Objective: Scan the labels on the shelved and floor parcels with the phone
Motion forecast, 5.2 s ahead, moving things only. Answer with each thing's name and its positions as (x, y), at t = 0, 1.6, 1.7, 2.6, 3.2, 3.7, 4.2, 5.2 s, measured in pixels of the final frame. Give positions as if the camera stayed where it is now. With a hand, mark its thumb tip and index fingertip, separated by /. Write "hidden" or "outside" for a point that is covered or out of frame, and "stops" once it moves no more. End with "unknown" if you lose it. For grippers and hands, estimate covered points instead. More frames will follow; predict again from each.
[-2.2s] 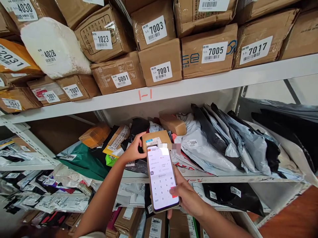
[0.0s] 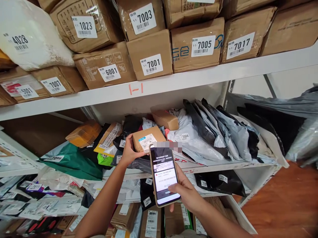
smartphone: (164, 175) (240, 197) (250, 197) outside outside outside outside outside
flat cardboard box with blue-and-white label: (149, 140) hidden (188, 159) (285, 149) (317, 154) (313, 159) (296, 160) (288, 157)
right hand: (167, 187)/(165, 161) (240, 217)/(251, 188) (250, 217)/(260, 187) outside outside outside outside outside

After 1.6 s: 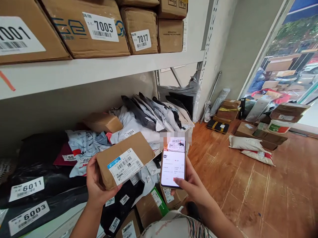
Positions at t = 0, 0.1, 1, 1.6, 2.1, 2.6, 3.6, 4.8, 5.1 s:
smartphone: (173, 163) (178, 159) (210, 120) (217, 118) (221, 117) (223, 117) (221, 116) (218, 118) (217, 119)
flat cardboard box with blue-and-white label: hidden (131, 157) (187, 118) (197, 116) (197, 119) (192, 122) (189, 122) (186, 123) (185, 124)
right hand: (175, 178)/(178, 152) (180, 173)/(182, 148) (215, 124)/(208, 118) (224, 122)/(215, 115) (228, 122)/(218, 114) (232, 122)/(220, 113) (228, 122)/(219, 113) (224, 124)/(216, 114) (223, 125)/(215, 115)

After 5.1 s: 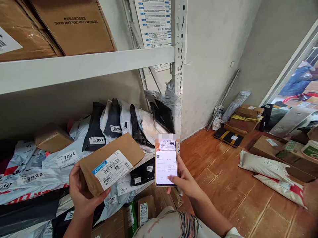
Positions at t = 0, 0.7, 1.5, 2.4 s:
flat cardboard box with blue-and-white label: (112, 165) (111, 166) (106, 168) (108, 168)
left hand: (111, 183)/(81, 161) (109, 185)/(78, 164) (107, 189)/(73, 168) (107, 187)/(76, 165)

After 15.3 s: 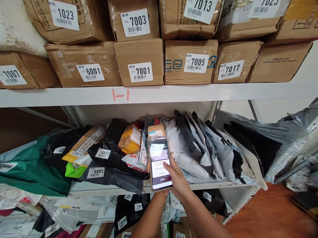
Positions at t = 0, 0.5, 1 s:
smartphone: (160, 165) (162, 168) (184, 174)
right hand: (163, 163)/(162, 150) (165, 188)/(164, 155) (184, 188)/(188, 160)

